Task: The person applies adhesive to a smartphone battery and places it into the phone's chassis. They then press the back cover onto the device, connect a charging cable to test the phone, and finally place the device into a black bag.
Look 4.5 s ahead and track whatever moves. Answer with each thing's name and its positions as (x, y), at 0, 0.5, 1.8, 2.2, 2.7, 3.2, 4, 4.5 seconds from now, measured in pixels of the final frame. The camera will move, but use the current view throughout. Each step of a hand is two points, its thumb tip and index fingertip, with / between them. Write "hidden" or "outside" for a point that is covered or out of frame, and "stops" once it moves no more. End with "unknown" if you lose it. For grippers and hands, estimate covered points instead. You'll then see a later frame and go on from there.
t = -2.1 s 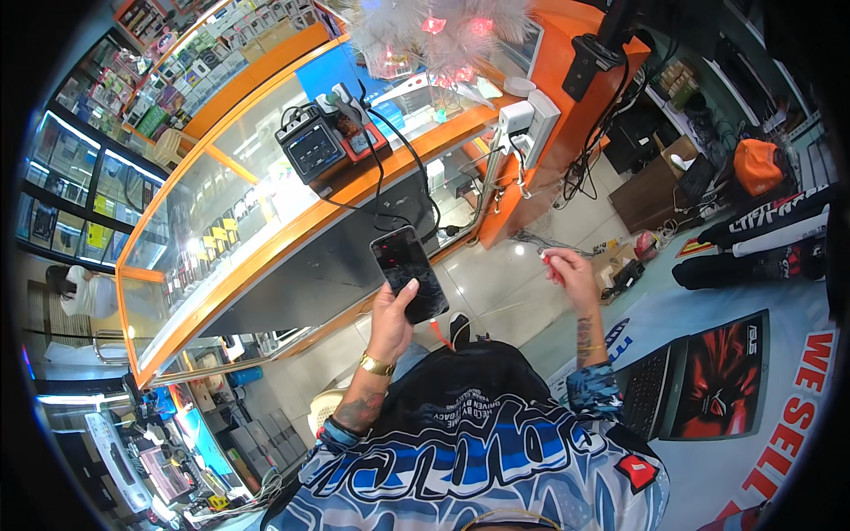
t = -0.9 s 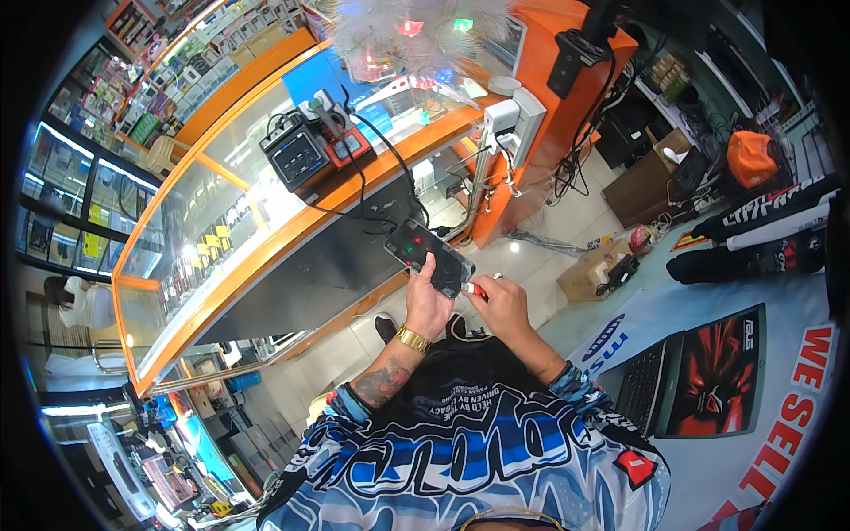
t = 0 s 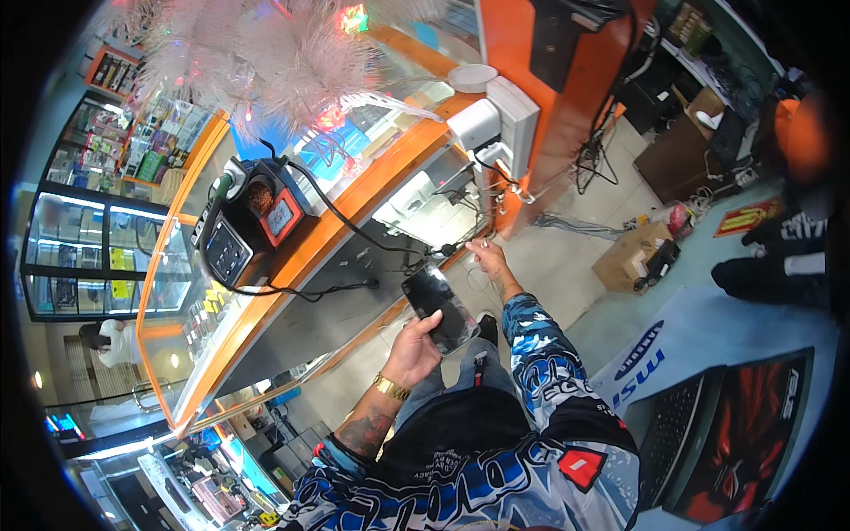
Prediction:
black smartphone: (440, 308) (457, 237) (457, 236) (456, 231) (438, 216) (433, 207) (440, 173) (446, 170)
thin white cable with red USB plug: (478, 258) (518, 271) (516, 281) (509, 285) (488, 297) hidden hidden hidden
black charging cable: (483, 228) (525, 233) (534, 249) (531, 251) (508, 234) (496, 226) (479, 210) (477, 205)
left hand: (437, 310)/(447, 303) (461, 241)/(464, 233) (462, 234)/(467, 228) (464, 232)/(463, 224) (450, 218)/(451, 212) (443, 205)/(447, 202) (437, 182)/(427, 187) (433, 189)/(428, 195)
right hand: (469, 244)/(470, 246) (518, 247)/(517, 250) (514, 250)/(516, 250) (511, 250)/(511, 250) (489, 267)/(484, 260) (412, 282)/(417, 274) (420, 255)/(425, 246) (399, 270)/(404, 265)

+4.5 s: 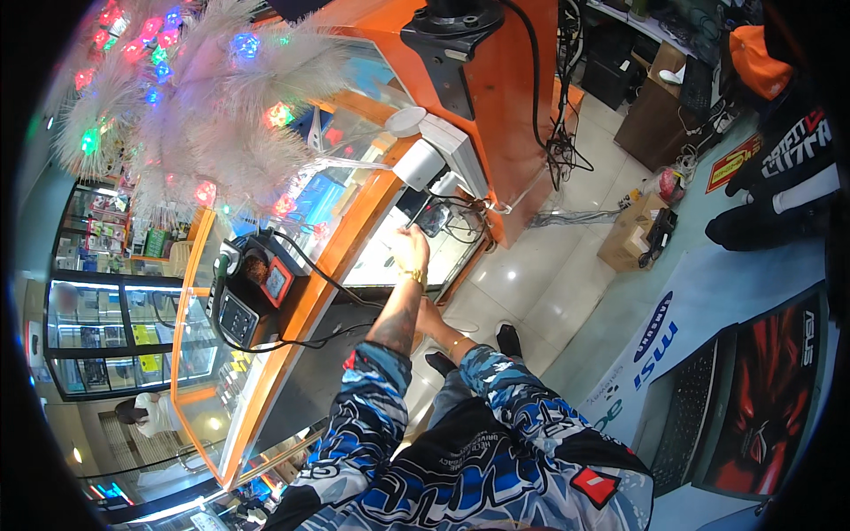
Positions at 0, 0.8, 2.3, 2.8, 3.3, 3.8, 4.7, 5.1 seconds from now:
thin white cable with red USB plug: hidden (457, 283) (393, 331) (426, 378) (411, 395) (426, 269) (403, 196) (405, 202)
left hand: (416, 226)/(414, 232) (418, 227)/(432, 235) (394, 342)/(399, 328) (423, 390)/(428, 377) (414, 399)/(411, 385) (389, 263)/(387, 260) (396, 204)/(398, 203) (399, 205)/(400, 207)
right hand: (406, 306)/(410, 300) (492, 321)/(494, 326) (567, 292)/(589, 285) (444, 381)/(439, 368) (416, 391)/(418, 381) (466, 258)/(462, 241) (423, 188)/(406, 157) (423, 184)/(407, 162)

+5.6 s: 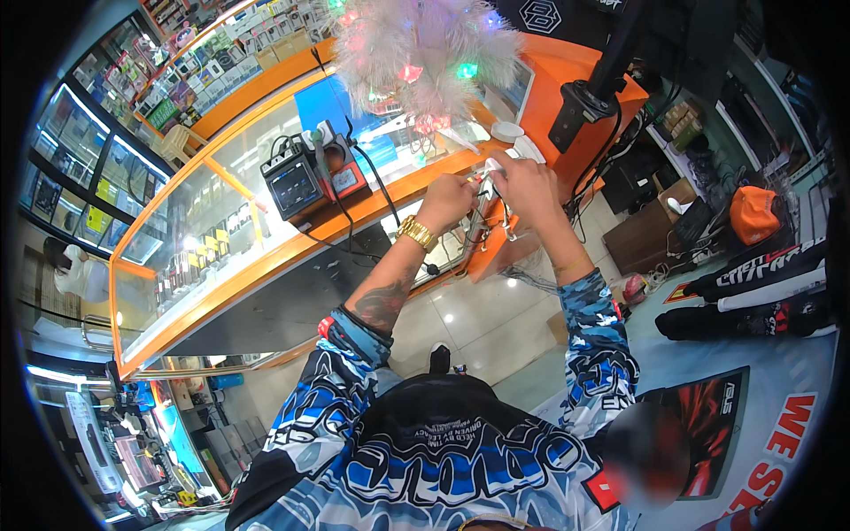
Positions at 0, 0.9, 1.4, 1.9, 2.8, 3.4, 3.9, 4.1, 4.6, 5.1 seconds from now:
black mesh bag with strap: hidden hidden hidden hidden hidden hidden (330, 427) (233, 407) (105, 298) (145, 284)
left hand: (476, 187)/(475, 192) (477, 193)/(477, 182) (482, 264)/(474, 216) (312, 391)/(318, 374) (318, 418)/(324, 413) (312, 426)/(316, 419) (218, 435)/(217, 420) (158, 422)/(157, 406) (163, 356)/(142, 320) (166, 306)/(163, 275)
right hand: (496, 174)/(498, 155) (493, 174)/(495, 154) (514, 257)/(511, 226) (333, 353)/(325, 343) (416, 392)/(422, 387) (404, 392)/(413, 386) (404, 421)/(430, 405) (316, 393)/(337, 363) (64, 272)/(74, 250) (111, 281)/(114, 274)

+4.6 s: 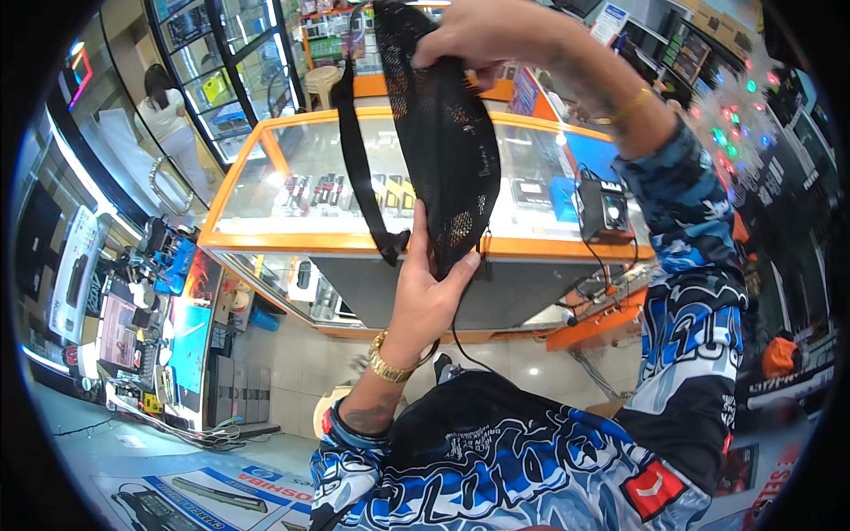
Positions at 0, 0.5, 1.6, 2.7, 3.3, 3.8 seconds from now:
black mesh bag with strap: (445, 146) (392, 174) (365, 203) (346, 187) (356, 191) (377, 208)
left hand: (468, 262)/(437, 206) (437, 214)/(439, 184) (406, 227)/(419, 221) (397, 228)/(388, 235) (333, 181)/(332, 176) (358, 175)/(364, 171)
right hand: (418, 59)/(438, 63) (320, 137)/(319, 134) (317, 182)/(319, 176) (329, 157)/(328, 151) (368, 146)/(356, 147) (367, 171)/(371, 165)

